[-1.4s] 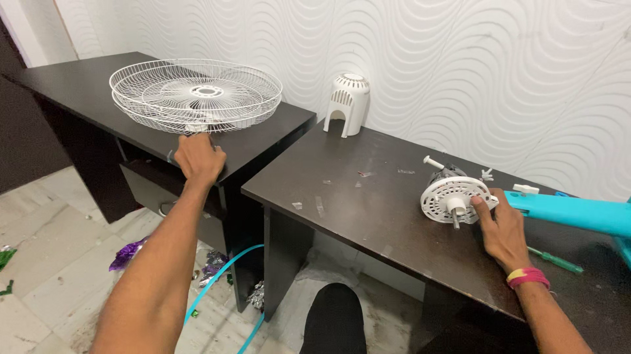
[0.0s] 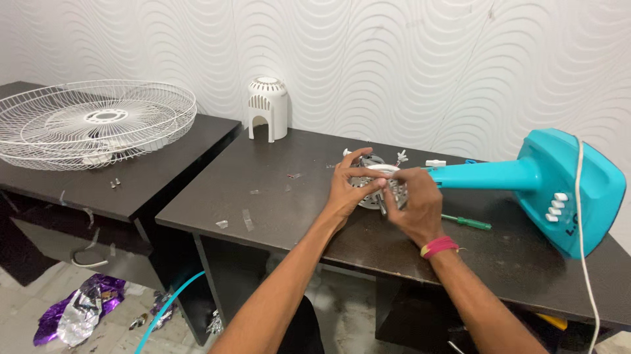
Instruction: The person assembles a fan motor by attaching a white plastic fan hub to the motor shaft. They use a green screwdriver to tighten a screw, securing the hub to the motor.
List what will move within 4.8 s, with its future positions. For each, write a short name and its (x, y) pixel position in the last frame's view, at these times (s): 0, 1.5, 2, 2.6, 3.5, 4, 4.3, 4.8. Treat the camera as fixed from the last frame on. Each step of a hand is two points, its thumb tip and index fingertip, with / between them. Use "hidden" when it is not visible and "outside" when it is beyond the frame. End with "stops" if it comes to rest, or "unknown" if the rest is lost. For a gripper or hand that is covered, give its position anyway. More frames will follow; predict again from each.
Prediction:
left hand: (387, 187)/(383, 175) (376, 190)/(356, 165) (377, 187)/(355, 166) (378, 189)/(354, 168) (371, 187)/(352, 166) (358, 173)/(352, 171) (358, 169)/(355, 179) (365, 172)/(364, 186)
right hand: (387, 186)/(399, 175) (424, 175)/(426, 176) (419, 176)/(418, 181) (424, 177)/(424, 183) (426, 183)/(417, 187) (417, 175)/(406, 185) (422, 175)/(414, 182) (424, 177)/(428, 176)

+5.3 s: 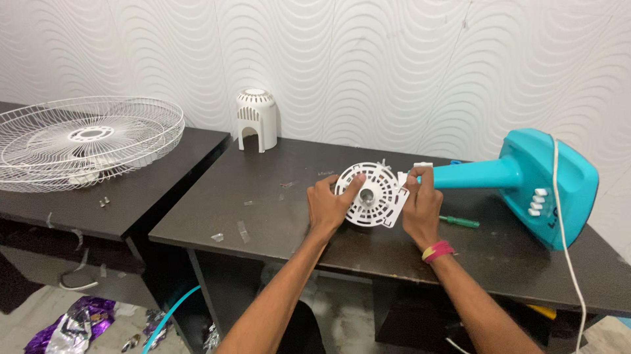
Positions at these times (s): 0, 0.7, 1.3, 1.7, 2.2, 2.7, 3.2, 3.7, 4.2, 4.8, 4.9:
fan motor with white slotted plastic hub: (369, 194) (351, 185) (387, 223) (402, 253) (424, 268) (430, 270) (424, 269) (430, 269) (429, 271) (450, 281) (449, 282)
left hand: (362, 176)/(353, 187) (338, 168)/(339, 177) (369, 202)/(368, 206) (380, 230)/(376, 236) (406, 249)/(394, 250) (414, 254)/(398, 251) (406, 254)/(400, 249) (410, 253)/(394, 242) (409, 258)/(386, 243) (439, 267)/(411, 247) (440, 266)/(412, 248)
right hand: (411, 173)/(410, 177) (392, 177)/(384, 189) (457, 224)/(443, 227) (490, 262)/(476, 258) (508, 269)/(496, 266) (495, 270)/(493, 275) (504, 268)/(498, 270) (505, 267)/(504, 272) (505, 269)/(502, 271) (522, 277)/(523, 285) (521, 277)/(523, 284)

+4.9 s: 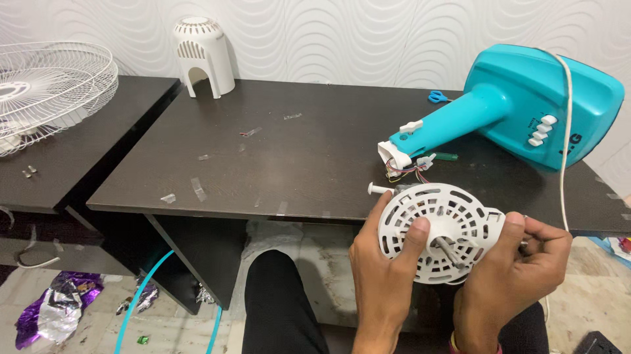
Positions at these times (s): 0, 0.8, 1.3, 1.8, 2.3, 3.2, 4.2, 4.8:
fan motor with white slotted plastic hub: (435, 232) (433, 233) (433, 240) (437, 240) (429, 244) (396, 232) (404, 233) (402, 232)
small metal screw: hidden hidden hidden hidden (554, 217) (431, 233) stops
left hand: (423, 217)/(394, 198) (420, 216)/(386, 200) (421, 225)/(395, 205) (423, 225)/(406, 206) (409, 224)/(412, 215) (372, 215)/(377, 204) (385, 217)/(373, 202) (385, 219)/(372, 205)
right hand: (515, 218)/(517, 226) (512, 211)/(507, 216) (518, 212)/(508, 221) (525, 213)/(521, 220) (548, 220)/(560, 217) (437, 238)/(448, 228) (434, 236)/(442, 223) (435, 240)/(443, 226)

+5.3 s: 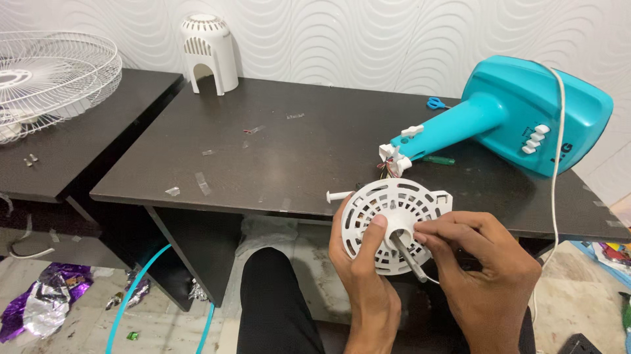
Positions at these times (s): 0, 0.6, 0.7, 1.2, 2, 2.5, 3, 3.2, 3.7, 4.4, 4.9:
fan motor with white slotted plastic hub: (393, 226) (393, 226) (393, 225) (394, 224) (400, 229) (397, 229) (394, 230) (397, 232) (399, 232) (404, 222) (407, 219)
small metal screw: (415, 227) (420, 226) (417, 227) (416, 226) (424, 227) (424, 230) (424, 232) (428, 234) (429, 238) (433, 233) (434, 231)
left hand: (379, 221)/(363, 194) (382, 221)/(361, 200) (381, 220)/(361, 199) (379, 218)/(364, 199) (381, 223)/(375, 195) (376, 226)/(353, 198) (366, 222)/(339, 203) (369, 223)/(338, 202) (326, 234)/(341, 193) (314, 227)/(363, 182) (340, 231)/(372, 189)
right hand: (423, 232)/(428, 220) (426, 230)/(432, 218) (425, 229)/(430, 219) (421, 233)/(429, 221) (429, 231)/(438, 220) (420, 239)/(438, 216) (432, 233)/(459, 203) (423, 234)/(439, 217) (426, 246)/(433, 225) (429, 241)/(441, 222) (430, 235)/(451, 223)

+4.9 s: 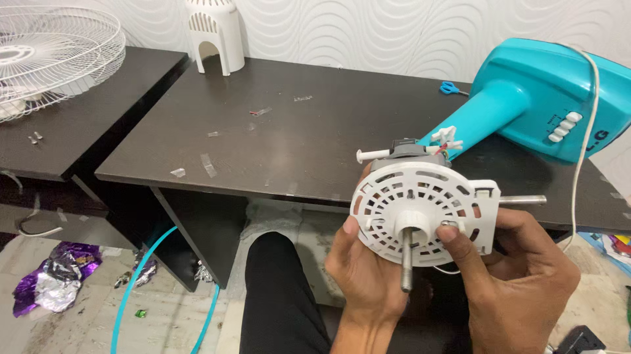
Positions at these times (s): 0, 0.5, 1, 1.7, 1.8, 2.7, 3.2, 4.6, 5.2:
fan motor with white slotted plastic hub: (420, 210) (427, 211) (427, 210) (432, 209) (436, 209) (437, 210) (439, 207) (404, 224) (400, 220)
teal fan base with neck: (539, 102) (536, 103) (533, 104) (533, 104) (533, 104) (533, 104) (533, 104) (527, 107) (535, 107)
small metal screw: (449, 223) (458, 227) (458, 226) (462, 222) (466, 223) (467, 224) (466, 221) (434, 221) (427, 217)
left hand: (350, 221)/(383, 178) (341, 223)/(385, 169) (339, 219)/(385, 163) (380, 224)/(394, 172) (405, 229)/(399, 168) (401, 228)/(400, 167) (414, 217)/(413, 173) (378, 202)/(375, 192) (390, 204)/(373, 188)
right hand: (445, 227)/(467, 215) (461, 231)/(489, 218) (460, 230)/(495, 215) (464, 228)/(509, 217) (468, 228)/(514, 219) (468, 230)/(526, 228) (463, 224)/(526, 217) (424, 222)/(458, 222) (421, 217)/(461, 211)

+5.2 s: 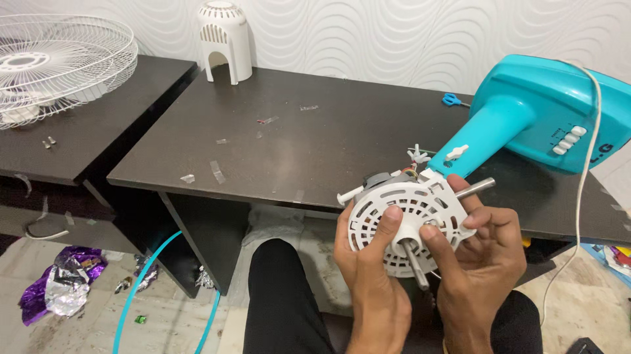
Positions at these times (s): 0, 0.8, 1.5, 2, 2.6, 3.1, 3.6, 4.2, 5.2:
fan motor with white slotted plastic hub: (405, 226) (394, 225) (385, 231) (386, 230) (395, 229) (399, 230) (405, 230) (405, 229) (412, 233)
teal fan base with neck: (538, 117) (551, 113) (560, 113) (554, 115) stops
green screwdriver: (424, 150) (424, 150) (424, 150) (456, 176) (501, 212) (509, 280) (528, 260) (490, 260) (471, 257)
small metal screw: (432, 223) (410, 212) (396, 216) (396, 213) (406, 214) (411, 214) (421, 215) (422, 214) (430, 217)
left hand: (396, 210)/(378, 193) (378, 223)/(369, 198) (353, 215)/(369, 210) (356, 213)/(373, 209) (363, 215)/(383, 198) (365, 210)/(381, 207) (377, 210)/(380, 208) (377, 211)/(379, 207) (387, 213)/(383, 203)
right hand: (426, 223)/(466, 218) (438, 218)/(464, 186) (439, 139)/(439, 129) (418, 139)/(418, 134) (494, 216)/(511, 192) (490, 266)/(517, 253) (533, 253)/(565, 251) (473, 256)/(522, 249) (477, 285)/(511, 259)

